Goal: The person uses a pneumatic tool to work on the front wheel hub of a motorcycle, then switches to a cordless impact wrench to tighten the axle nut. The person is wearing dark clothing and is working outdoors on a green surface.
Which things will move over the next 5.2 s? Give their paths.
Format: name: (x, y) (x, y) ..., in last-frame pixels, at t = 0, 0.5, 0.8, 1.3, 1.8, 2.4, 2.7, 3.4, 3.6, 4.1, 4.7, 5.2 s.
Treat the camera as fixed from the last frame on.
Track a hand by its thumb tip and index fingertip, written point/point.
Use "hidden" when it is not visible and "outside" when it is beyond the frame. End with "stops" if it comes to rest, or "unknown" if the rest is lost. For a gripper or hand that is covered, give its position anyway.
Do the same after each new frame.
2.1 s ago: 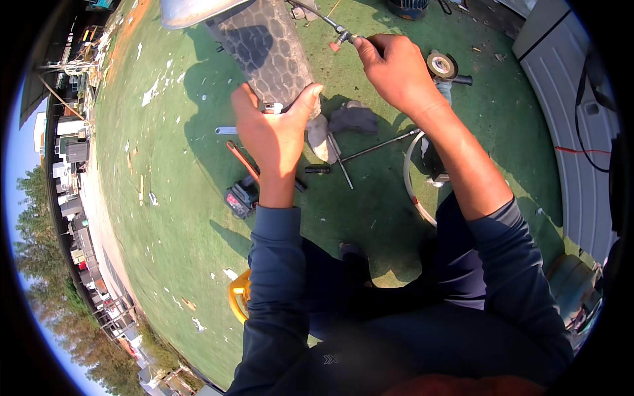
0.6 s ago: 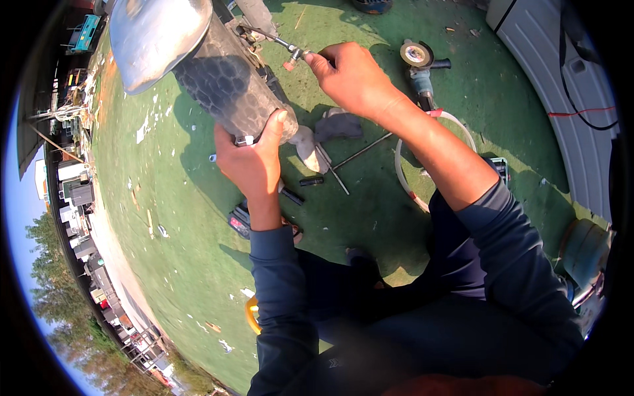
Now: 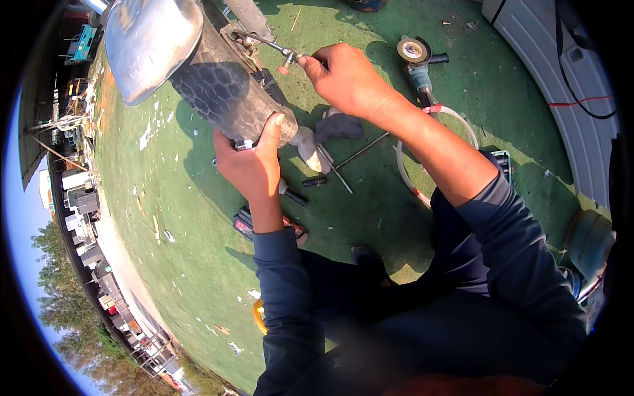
small lighter with white top: (244, 145) (243, 145) (243, 145) (243, 144) (245, 143) (245, 143) (244, 144) (244, 145) (244, 143) (248, 139) (262, 129) (269, 122)
motorcycle front wheel: (230, 87) (229, 87) (230, 87) (230, 86) (229, 89) (230, 89) (228, 90) (230, 89) (231, 86) (240, 80) (251, 65) (257, 53)
left hand: (278, 112)/(238, 112) (276, 113)/(239, 110) (276, 113)/(239, 110) (278, 113)/(239, 112) (277, 114)/(239, 116) (281, 113)/(239, 114) (279, 113)/(238, 116) (278, 113)/(240, 113) (280, 112)/(242, 111) (282, 106)/(244, 106) (293, 96)/(254, 101) (298, 88)/(256, 99)
right hand: (303, 59)/(322, 76) (303, 64)/(319, 81) (301, 65)/(319, 81) (302, 64)/(319, 80) (304, 61)/(319, 76) (302, 60)/(322, 75) (303, 60)/(325, 76) (302, 64)/(319, 81) (302, 63)/(319, 80) (300, 60)/(317, 77) (303, 57)/(315, 76) (298, 61)/(305, 78)

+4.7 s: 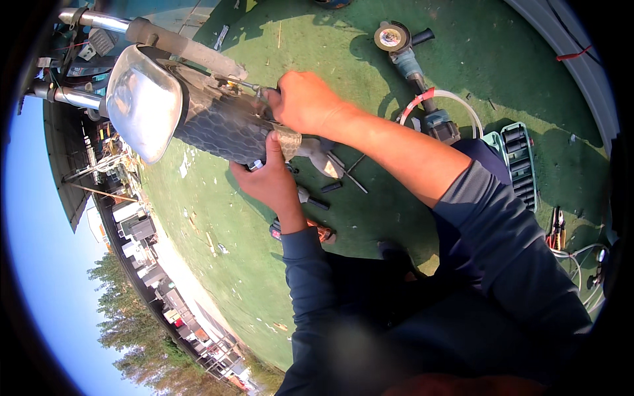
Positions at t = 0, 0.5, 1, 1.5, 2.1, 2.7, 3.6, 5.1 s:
gas torch with blue handle and hoses: (263, 92) (260, 95) (270, 81) (259, 95) (254, 98) (258, 96) (262, 93) (279, 105)
small lighter with white top: (256, 164) (259, 158) (408, 228) (487, 255) (465, 270) (275, 172) (253, 181) (229, 197)
motorcycle front wheel: (226, 121) (226, 110) (241, 94) (241, 94) (241, 94) (231, 120) (224, 135) (214, 150)
left hand: (272, 131)/(246, 141) (273, 124)/(246, 138) (432, 261)/(444, 196) (483, 331)/(552, 278) (444, 271)/(503, 210) (299, 144)/(238, 155) (270, 153)/(235, 153) (228, 172)/(205, 184)
right hand: (269, 95)/(289, 105) (266, 99)/(282, 109) (268, 95)/(286, 106) (268, 98)/(283, 108) (265, 98)/(284, 109) (266, 97)/(283, 111) (269, 96)/(290, 107) (283, 111)/(295, 107)

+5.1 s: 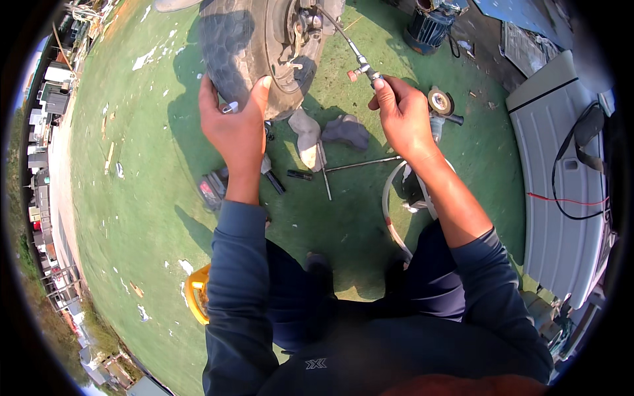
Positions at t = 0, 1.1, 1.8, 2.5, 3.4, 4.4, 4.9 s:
gas torch with blue handle and hoses: (369, 71) (370, 74) (379, 76) (388, 77) (383, 73) stops
motorcycle front wheel: (263, 48) (266, 39) (265, 40) (266, 38) (269, 27) stops
right hand: (375, 80)/(373, 85) (376, 85)/(376, 94) (380, 91)/(383, 90) (391, 90)/(391, 90) (383, 77)/(380, 102) (375, 79)/(375, 101) (371, 82)/(378, 97)

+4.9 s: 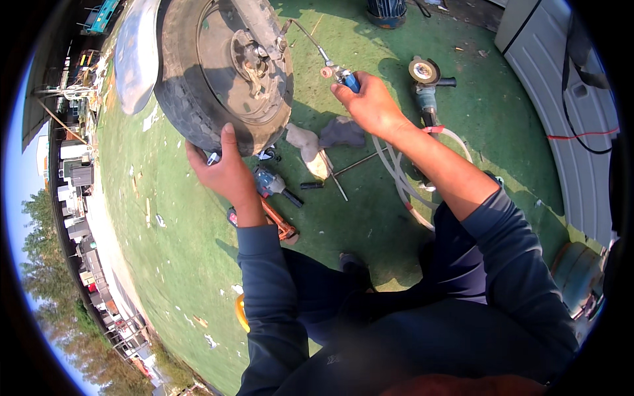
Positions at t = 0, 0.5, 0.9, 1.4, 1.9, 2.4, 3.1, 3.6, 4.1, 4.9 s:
small lighter with white top: (213, 158) (213, 159) (213, 159) (212, 159) (211, 159) (212, 159) (212, 158) (212, 158) (213, 158) (228, 152)

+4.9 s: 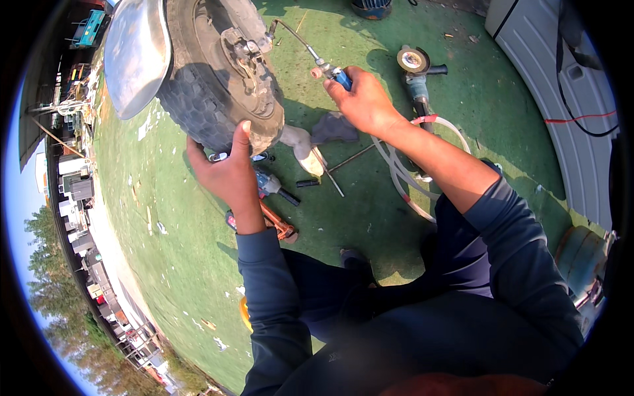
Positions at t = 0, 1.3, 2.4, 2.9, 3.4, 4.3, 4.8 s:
gas torch with blue handle and hoses: (329, 70) (303, 74) (341, 55) (325, 54) stops
small lighter with white top: (219, 156) (245, 138) (244, 140) (247, 142) stops
motorcycle front wheel: (220, 81) (238, 79) (231, 86) (229, 89) stops
left hand: (245, 120)/(199, 124) (279, 106)/(231, 103) (274, 112)/(230, 109) (279, 114)/(229, 112) stops
right hand: (327, 84)/(342, 89) (309, 85)/(319, 88) (359, 67)/(341, 34) (346, 68)/(329, 36) stops

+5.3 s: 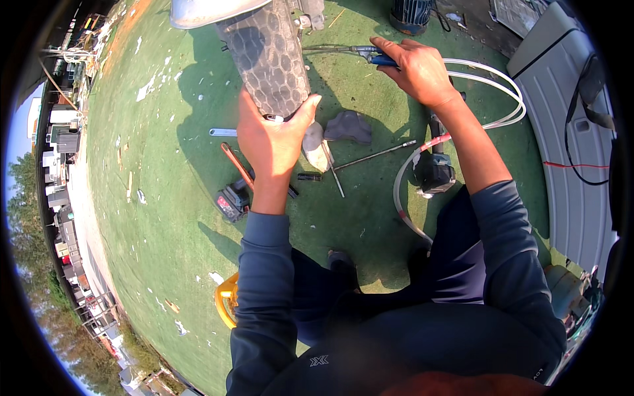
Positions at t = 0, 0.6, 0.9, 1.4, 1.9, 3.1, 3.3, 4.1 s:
right hand: (385, 69)/(376, 38) (385, 68)/(375, 40) (385, 70)/(376, 41) (384, 71)/(377, 43) (384, 72)/(376, 44) (388, 64)/(390, 44) (382, 56)/(387, 53) (378, 51)/(383, 64)

